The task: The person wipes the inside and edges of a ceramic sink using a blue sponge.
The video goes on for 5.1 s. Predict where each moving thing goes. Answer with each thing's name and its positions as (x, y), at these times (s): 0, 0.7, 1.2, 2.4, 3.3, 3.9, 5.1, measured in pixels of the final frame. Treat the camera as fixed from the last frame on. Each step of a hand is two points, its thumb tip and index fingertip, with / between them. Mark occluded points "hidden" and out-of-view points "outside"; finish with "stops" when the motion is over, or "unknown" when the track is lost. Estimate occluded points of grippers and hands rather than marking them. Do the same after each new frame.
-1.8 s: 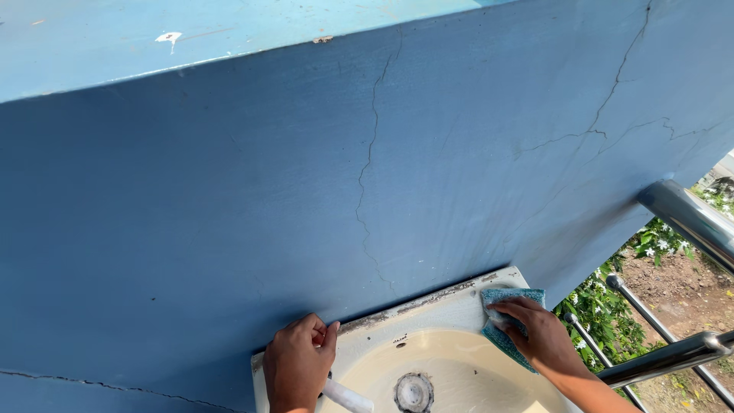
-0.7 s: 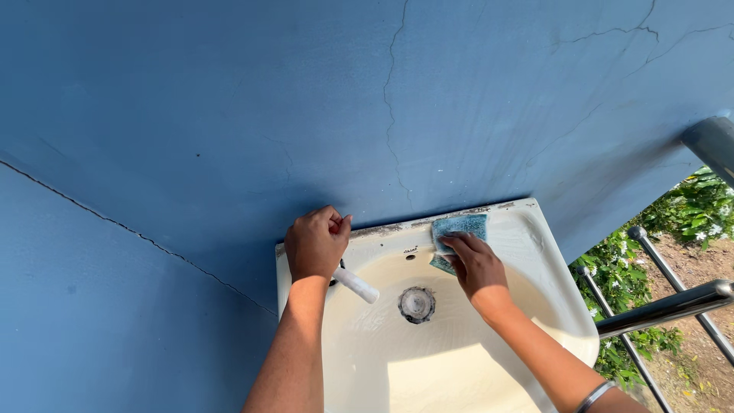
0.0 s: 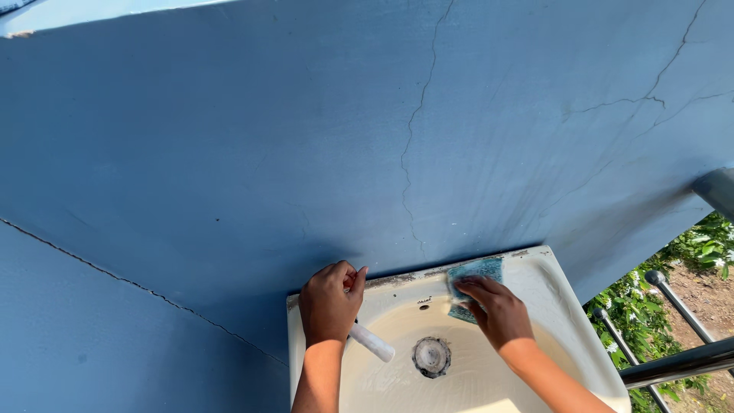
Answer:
blue sponge: (473, 286) (466, 286) (448, 320) (424, 333) (405, 331) (401, 329) (416, 336)
right hand: (467, 302)/(459, 284) (463, 309)/(451, 291) (457, 342)/(432, 310) (433, 329)/(427, 307) (419, 326)/(419, 309) (421, 315)/(428, 316) (419, 323)/(427, 314)

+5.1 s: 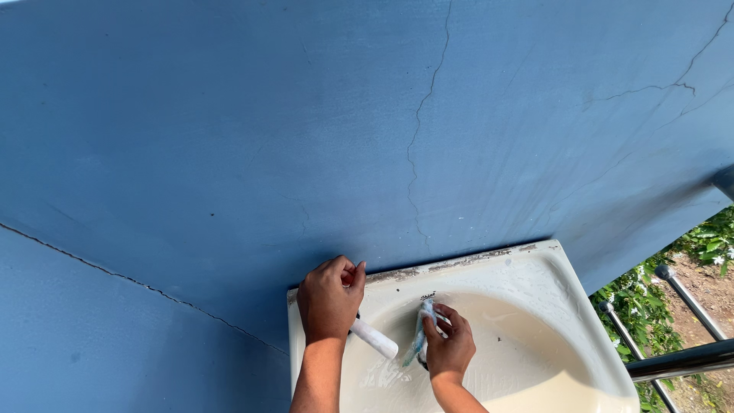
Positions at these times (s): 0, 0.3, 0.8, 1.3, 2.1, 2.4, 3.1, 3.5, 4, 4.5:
blue sponge: (422, 330) (422, 330) (413, 320) (416, 321) (420, 325) (410, 326) (429, 328) (425, 333) (433, 336) (441, 328)
right hand: (426, 318)/(434, 309) (429, 310)/(436, 305) (433, 304)/(429, 306) (436, 302)/(431, 303) (415, 312)/(432, 298) (421, 312)/(438, 306) (430, 302)/(421, 311) (427, 304)/(431, 307) (429, 309)/(439, 298) (441, 315)/(445, 300)

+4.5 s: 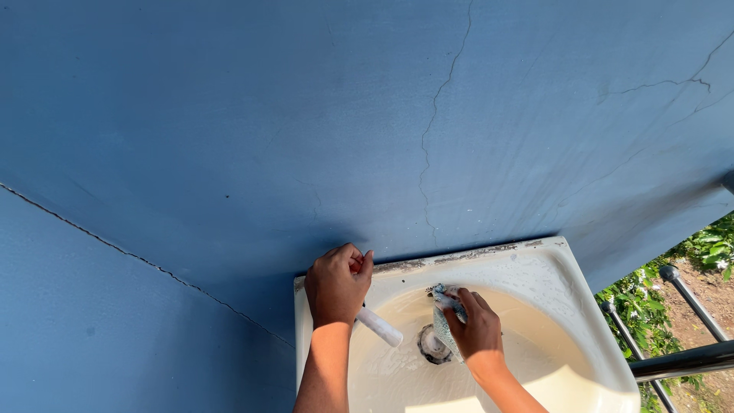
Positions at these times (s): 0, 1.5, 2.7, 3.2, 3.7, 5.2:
blue sponge: (447, 321) (413, 282) (422, 276) (548, 276) (559, 293) (461, 409)
right hand: (448, 308)/(452, 294) (429, 311)/(402, 286) (419, 300)/(401, 281) (505, 295)/(508, 263) (523, 324)/(534, 270) outside

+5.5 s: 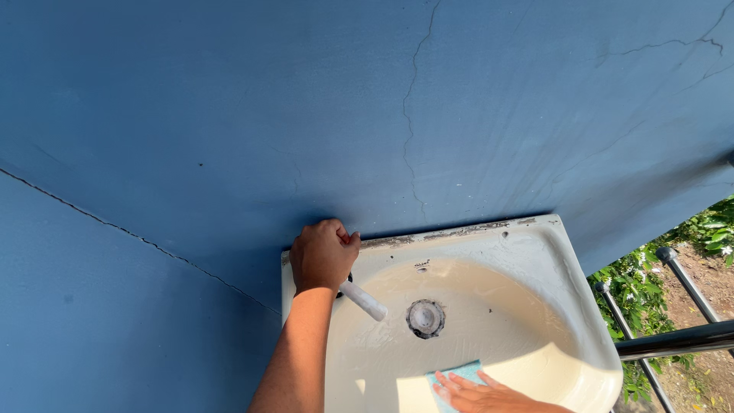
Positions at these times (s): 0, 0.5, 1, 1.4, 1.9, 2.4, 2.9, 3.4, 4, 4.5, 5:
blue sponge: (458, 384) (408, 378) (378, 368) (366, 351) (374, 369) (375, 395) (373, 392) (373, 377) (394, 384) (395, 399) (390, 399)
right hand: outside/(440, 388) (415, 404)/(399, 380) (388, 380)/(378, 362) (365, 375)/(352, 336) (376, 393)/(354, 383) (384, 412)/(366, 398) (378, 411)/(358, 388) (377, 398)/(359, 376) (406, 406)/(388, 400) (403, 411)/(378, 391) (398, 407)/(374, 387)

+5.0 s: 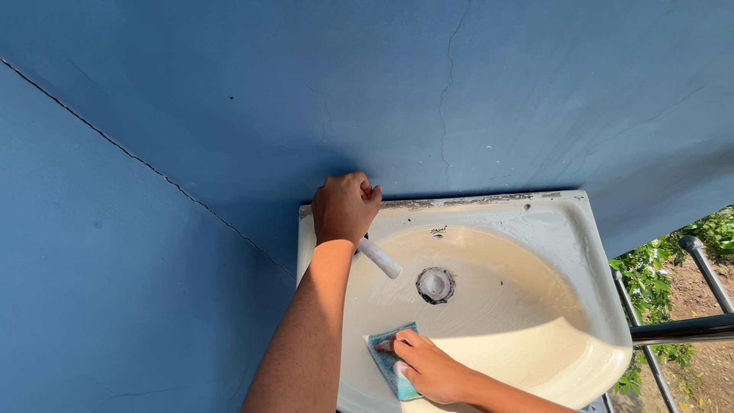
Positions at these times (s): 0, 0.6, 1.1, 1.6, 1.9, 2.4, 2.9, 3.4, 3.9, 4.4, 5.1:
blue sponge: (397, 359) (470, 337) (505, 344) (381, 367) (500, 338) (382, 374) (379, 401) (347, 356) (299, 283) (313, 278) (325, 271)
left hand: (378, 189)/(367, 199) (378, 190)/(367, 199) (376, 193)/(363, 202) (378, 193)/(367, 202) (379, 191)/(368, 201) (379, 190)/(368, 198) (380, 185)/(368, 195) (263, 270)/(251, 254) (253, 310)/(251, 297) (279, 248)/(281, 238) (304, 248)/(296, 237)
right hand: (404, 367)/(381, 347) (471, 343)/(447, 321) (502, 353)/(475, 338) (382, 374)/(366, 355) (507, 348)/(476, 332) (385, 381)/(363, 359) (356, 390)/(338, 356) (365, 373)/(350, 369) (288, 319)/(290, 259) (290, 305)/(306, 247) (297, 310)/(325, 257)

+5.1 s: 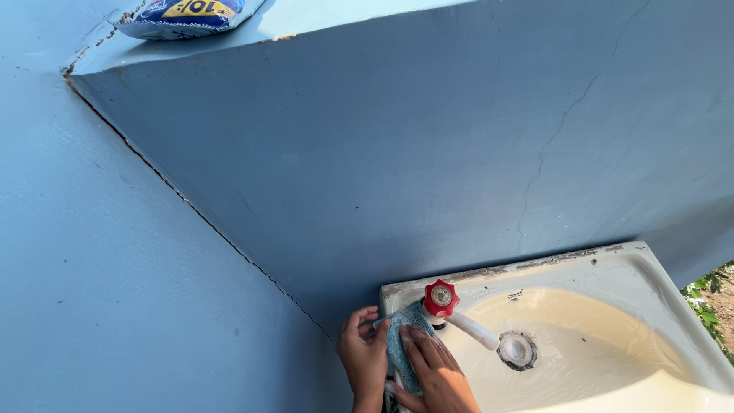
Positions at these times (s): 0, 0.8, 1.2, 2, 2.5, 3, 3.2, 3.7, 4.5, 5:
blue sponge: (408, 340) (418, 346) (415, 351) (421, 338) (412, 337) (424, 295) (418, 280) (424, 293) (468, 336) (429, 288)
left hand: (387, 320)/(376, 310) (387, 314)/(373, 302) (373, 322)/(363, 315) (389, 340)/(368, 322) (388, 340)/(366, 327) (427, 327)/(392, 280) (399, 343)/(367, 298) (400, 323)/(381, 282) (410, 300)/(423, 274) (392, 283)/(407, 273)
right hand: (390, 383)/(405, 326) (409, 385)/(404, 337) (422, 389)/(400, 348) (433, 373)/(411, 338) (431, 367)/(416, 341) (432, 326)/(416, 291) (430, 290)/(426, 275) (428, 327)/(421, 286) (461, 316)/(466, 308) (418, 313)/(419, 272)

